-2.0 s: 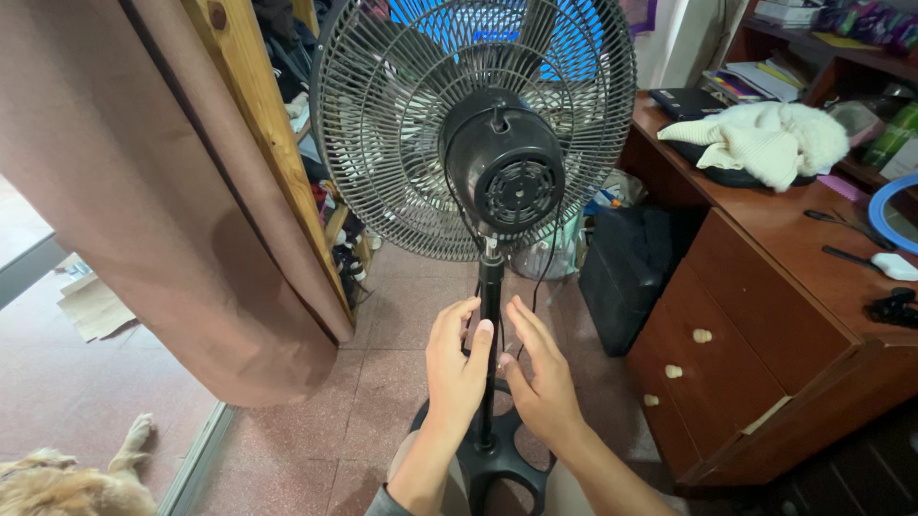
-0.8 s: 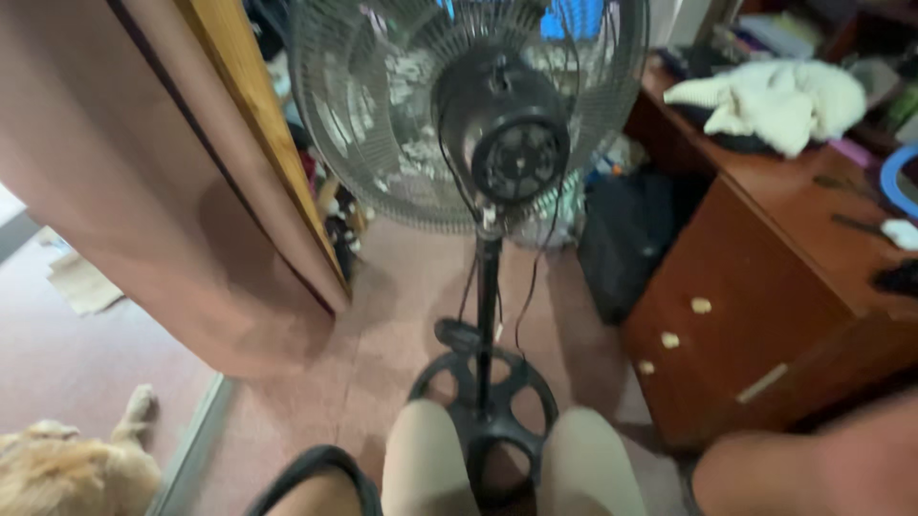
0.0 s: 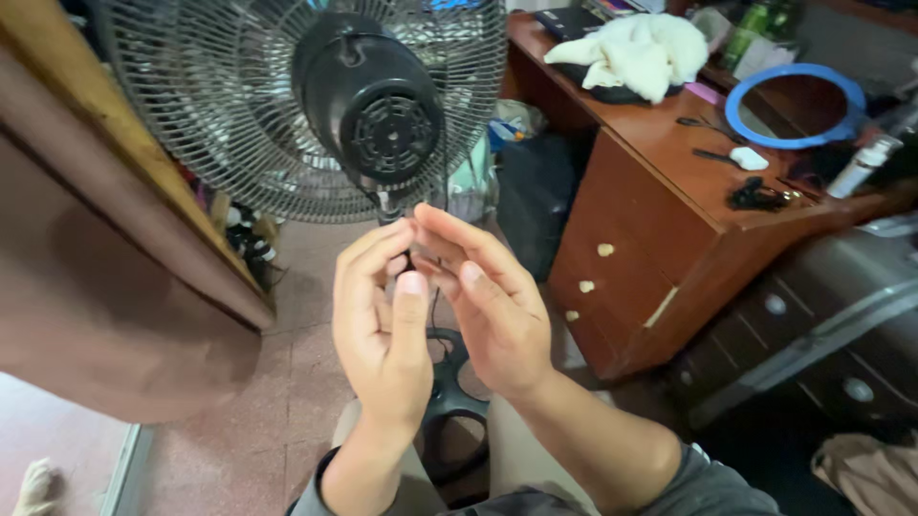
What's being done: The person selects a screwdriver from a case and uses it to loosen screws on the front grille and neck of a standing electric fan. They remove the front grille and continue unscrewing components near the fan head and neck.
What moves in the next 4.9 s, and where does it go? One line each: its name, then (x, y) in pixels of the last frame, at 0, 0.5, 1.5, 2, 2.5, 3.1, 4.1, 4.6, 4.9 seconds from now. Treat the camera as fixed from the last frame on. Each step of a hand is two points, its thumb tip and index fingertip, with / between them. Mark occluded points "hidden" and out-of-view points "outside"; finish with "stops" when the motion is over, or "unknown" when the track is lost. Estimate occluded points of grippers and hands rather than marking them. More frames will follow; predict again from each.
screwdriver case with clear lid: hidden hidden hidden hidden (484, 375) (420, 320) (405, 311) stops
left hand: (415, 272)/(407, 233) (313, 289)/(293, 248) (471, 332)/(461, 296) (596, 447)/(602, 417) (453, 331)/(500, 332) (351, 316)/(407, 292) (346, 330)/(393, 285) (375, 334)/(380, 288) (373, 333)/(385, 288)
right hand: (469, 267)/(435, 214) (395, 282)/(355, 237) (526, 336)/(510, 293) outside (488, 387)/(481, 314) (406, 326)/(401, 274) (429, 350)/(394, 289) (428, 345)/(402, 302) (427, 345)/(402, 301)

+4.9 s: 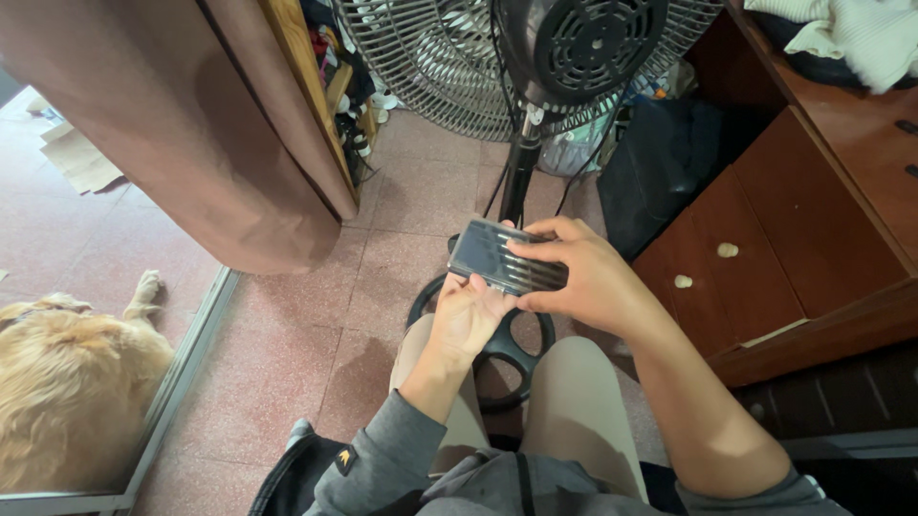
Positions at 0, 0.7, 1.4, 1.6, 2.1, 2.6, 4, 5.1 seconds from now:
screwdriver case with clear lid: (508, 261) (506, 263) (506, 265) (507, 260) (513, 267) (529, 279) (539, 277) (543, 267)
left hand: (473, 277)/(495, 229) (471, 273)/(491, 231) (476, 278)/(494, 235) (491, 278)/(498, 232) (495, 281)/(505, 240) (502, 295)/(517, 254) (512, 300)/(508, 236) (514, 284)/(523, 235)
right hand: (526, 311)/(513, 252) (518, 305)/(510, 252) (519, 304)/(512, 259) (511, 297)/(516, 250) (526, 252)/(530, 238) (554, 243)/(545, 228) (631, 120)/(626, 125) (576, 305)/(568, 283)

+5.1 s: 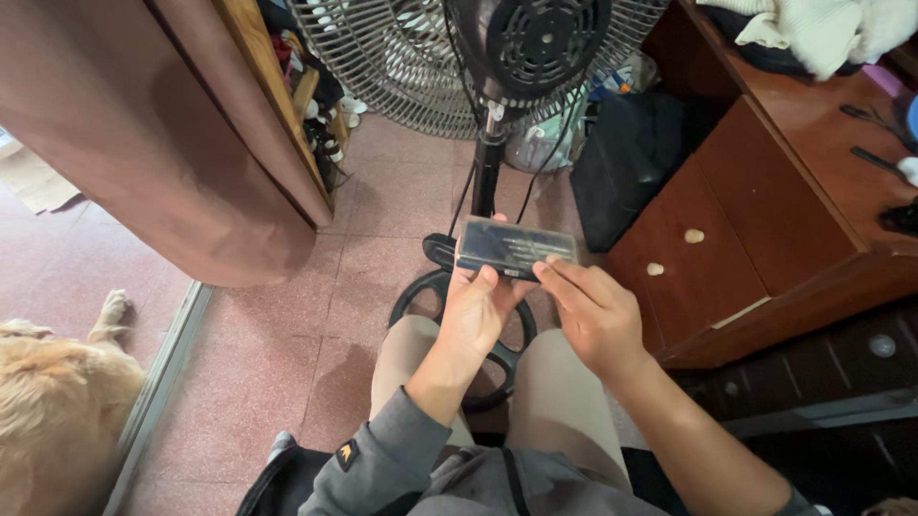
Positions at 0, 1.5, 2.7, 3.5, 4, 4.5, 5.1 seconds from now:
black standing electric fan: (522, 32) hidden outside outside outside (463, 16) (458, 12)
screwdriver case with clear lid: (516, 249) (834, 245) (813, 229) stops
small silver screwdriver: hidden (852, 465) outside outside outside outside outside
left hand: (488, 268)/(495, 220) (818, 237)/(816, 219) outside outside outside outside outside
right hand: (550, 284)/(540, 263) outside/(896, 394) outside outside outside outside outside

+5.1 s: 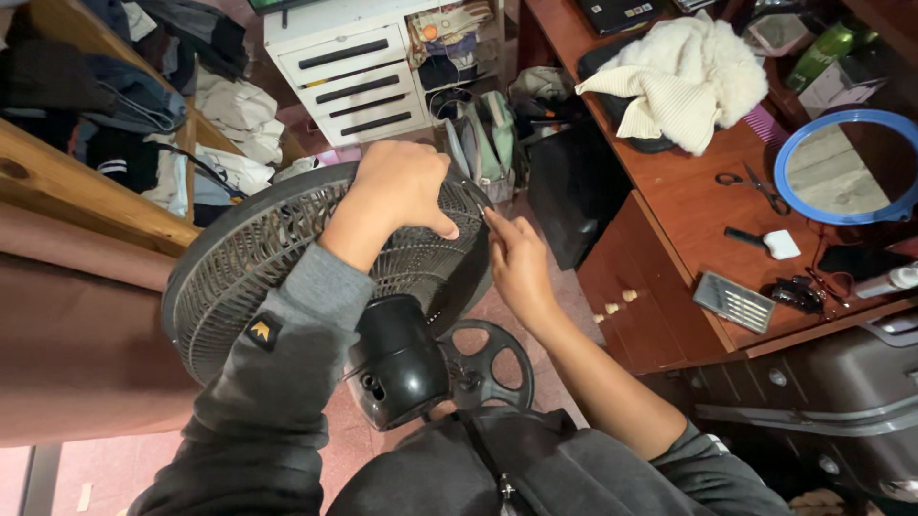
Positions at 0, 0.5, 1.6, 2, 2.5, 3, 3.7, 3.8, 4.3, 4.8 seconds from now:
black standing electric fan: (384, 341) (384, 342) (374, 349) (371, 351) (370, 353) (378, 356) (372, 356) stops
small silver screwdriver: (482, 209) (485, 219) (485, 210) (483, 211) (476, 214) (475, 208) (481, 216) (484, 215) (497, 233) (488, 226)
left hand: (447, 237)/(429, 184) (447, 238)/(434, 187) (446, 244)/(433, 201) (442, 245)/(430, 204) (442, 248)/(429, 207) (439, 245)/(424, 201) (446, 249)/(429, 199) stops
right hand: (497, 239)/(488, 211) (491, 228)/(481, 215) (497, 216)/(485, 211) (489, 221)/(487, 212) (487, 235)/(490, 214) (494, 239)/(486, 208) (489, 218)/(484, 216) (492, 216)/(487, 222) (504, 225)/(500, 243) (496, 223)/(492, 246)

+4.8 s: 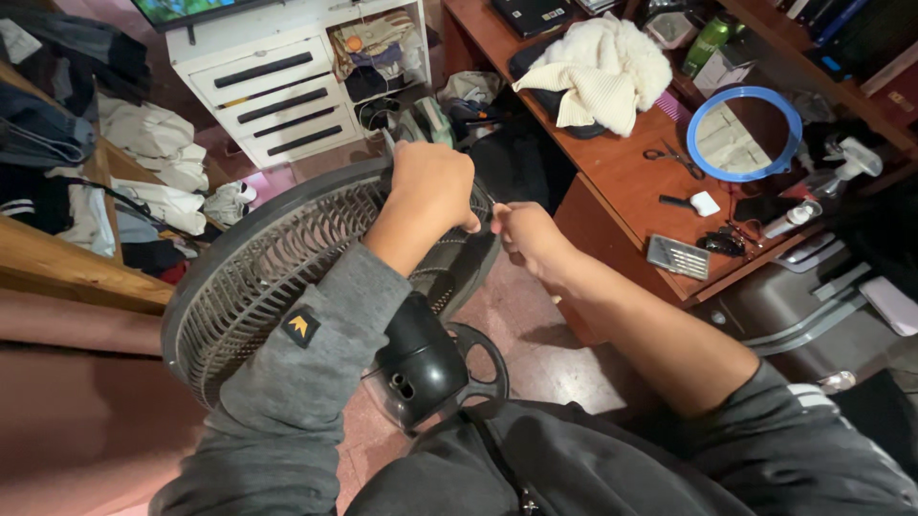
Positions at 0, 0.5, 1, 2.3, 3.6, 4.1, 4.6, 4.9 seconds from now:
small silver screwdriver: (493, 209) (495, 194) (497, 203) (496, 204) (504, 213) (508, 222) stops
right hand: (500, 206)/(500, 227) (504, 212)/(508, 207) (499, 211)/(496, 220) (501, 216)/(502, 220) (503, 223)/(512, 232) (511, 222)/(508, 235) (527, 225)/(519, 231) (524, 222)/(512, 235)

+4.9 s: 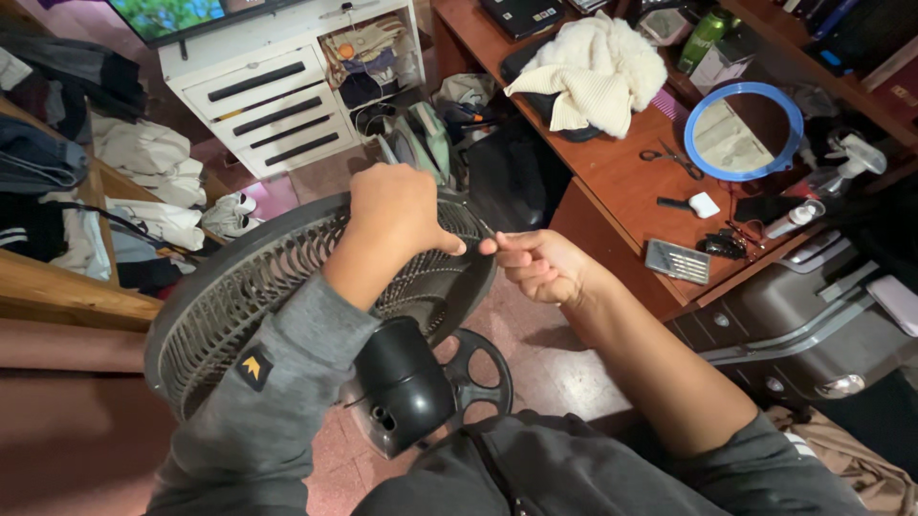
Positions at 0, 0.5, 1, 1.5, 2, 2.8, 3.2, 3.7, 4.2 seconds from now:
right hand: (503, 235)/(489, 250) (505, 238)/(509, 245) (495, 243)/(492, 254) (509, 234)/(510, 241) (494, 241)/(492, 258) (506, 248)/(501, 254) (509, 248)/(510, 258) (494, 241)/(489, 255) (512, 242)/(501, 250)

